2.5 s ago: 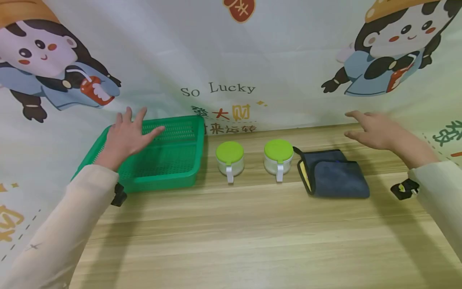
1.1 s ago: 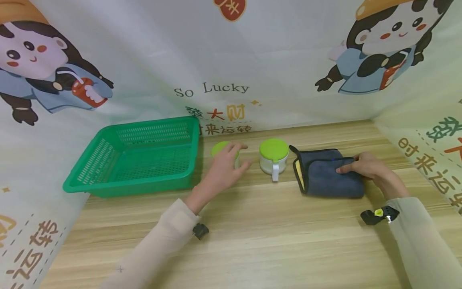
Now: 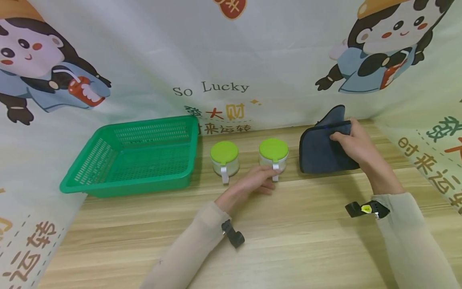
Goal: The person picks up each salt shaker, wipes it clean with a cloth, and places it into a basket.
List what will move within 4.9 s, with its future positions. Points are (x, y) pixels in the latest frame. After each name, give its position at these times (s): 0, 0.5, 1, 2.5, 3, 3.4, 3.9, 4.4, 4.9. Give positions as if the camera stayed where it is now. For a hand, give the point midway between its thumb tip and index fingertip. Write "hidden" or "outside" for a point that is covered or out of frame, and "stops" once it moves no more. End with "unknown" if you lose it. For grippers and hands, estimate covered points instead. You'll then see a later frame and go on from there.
salt jar with green lid: (274, 156) (274, 155) (273, 145) (263, 125) (264, 125) (264, 126) (264, 124) (263, 123) (266, 125)
dark blue cloth: (327, 144) (321, 141) (307, 139) (285, 148) (283, 151) (285, 154) (280, 164) (278, 161) (279, 165)
left hand: (271, 170) (272, 167) (269, 158) (262, 141) stops
right hand: (320, 132) (313, 126) (303, 126) (271, 143) (268, 144) (270, 146) stops

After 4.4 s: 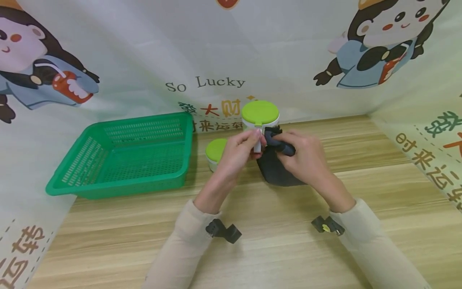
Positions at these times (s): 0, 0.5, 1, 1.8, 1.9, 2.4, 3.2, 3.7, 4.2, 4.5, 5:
salt jar with green lid: (260, 120) (263, 122) (264, 123) (272, 126) (266, 124) (266, 123) (257, 120) (261, 119) (258, 118) (264, 118) (265, 120)
dark blue cloth: (276, 159) (276, 163) (282, 162) (292, 141) (288, 142) (286, 141) (279, 141) (284, 137) (281, 135) (288, 130) (288, 133)
right hand: (267, 146) (268, 147) (274, 144) (284, 130) (278, 133) (277, 137) (273, 125) (276, 123) (275, 122) (277, 117) (278, 120)

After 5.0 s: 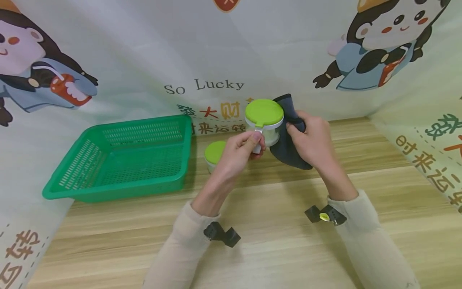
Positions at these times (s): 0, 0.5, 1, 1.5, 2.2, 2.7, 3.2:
salt jar with green lid: (264, 122) (263, 123) (264, 122) (262, 120) (271, 126) (281, 134) (290, 143)
dark blue cloth: (287, 136) (288, 137) (289, 136) (289, 131) (295, 131) (301, 128) (291, 115)
left hand: (254, 140) (255, 141) (254, 139) (254, 138) (259, 143) (252, 147) (256, 154)
right hand: (277, 123) (278, 123) (280, 121) (280, 121) (284, 113) (290, 114) (290, 116)

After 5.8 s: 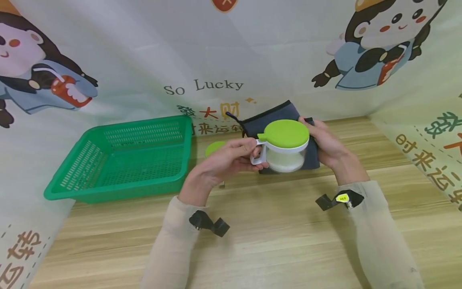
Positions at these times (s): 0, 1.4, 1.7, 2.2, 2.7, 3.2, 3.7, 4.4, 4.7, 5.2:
salt jar with green lid: (285, 144) (276, 131) (262, 120) (254, 120) (247, 118) (264, 126) (247, 121) (259, 127) (251, 123) (260, 126)
dark blue cloth: hidden (298, 127) (284, 129) (278, 130) (271, 135) (286, 133) (269, 138) (283, 133) (275, 136) (284, 133)
left hand: (248, 151) (245, 142) (242, 135) (253, 139) (248, 136) (257, 145) (248, 138) (256, 145) (251, 142) (256, 145)

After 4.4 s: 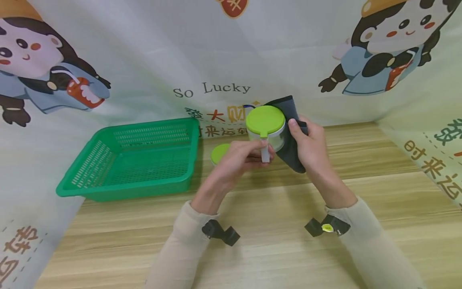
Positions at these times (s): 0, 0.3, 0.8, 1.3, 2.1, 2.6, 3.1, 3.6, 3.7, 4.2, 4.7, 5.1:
salt jar with green lid: (266, 129) (257, 126) (266, 129) (261, 128) (285, 150) (287, 151) (290, 155) (288, 151) (285, 147) (278, 130) (247, 120) (262, 122)
dark blue cloth: (289, 136) (281, 139) (290, 136) (286, 136) (310, 147) (312, 150) (297, 136) (283, 122) (309, 148) (297, 135) (268, 145) (283, 144)
left hand: (262, 148) (257, 144) (262, 147) (256, 148) (249, 153) (249, 152) (252, 154) (250, 150) (249, 148) (251, 140) (249, 136) (257, 143)
right hand: (277, 123) (270, 125) (279, 123) (276, 124) (290, 128) (288, 128) unknown

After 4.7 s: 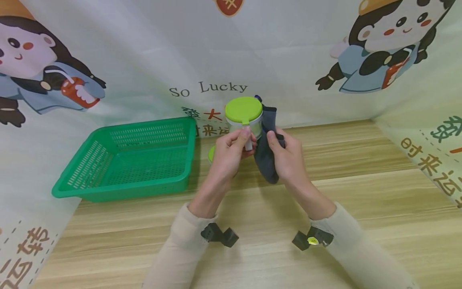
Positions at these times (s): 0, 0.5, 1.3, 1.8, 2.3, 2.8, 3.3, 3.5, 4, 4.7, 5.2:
salt jar with green lid: (244, 119) (260, 121) (272, 120) (267, 124) (257, 119) (268, 130) (291, 151) (283, 145) (230, 125) (128, 150) (127, 153)
dark blue cloth: (266, 144) (281, 143) (275, 157) (288, 141) (284, 135) (290, 136) (275, 124) (281, 117) (299, 132) (302, 135) (302, 143)
left hand: (246, 135) (255, 143) (249, 140) (251, 141) (246, 137) (259, 149) (249, 152) (246, 147) (206, 141) (126, 149) (126, 159)
right hand: (259, 133) (275, 123) (275, 124) (282, 120) (275, 122) (281, 121) (285, 128) (287, 125) (303, 112) (298, 118) (297, 120)

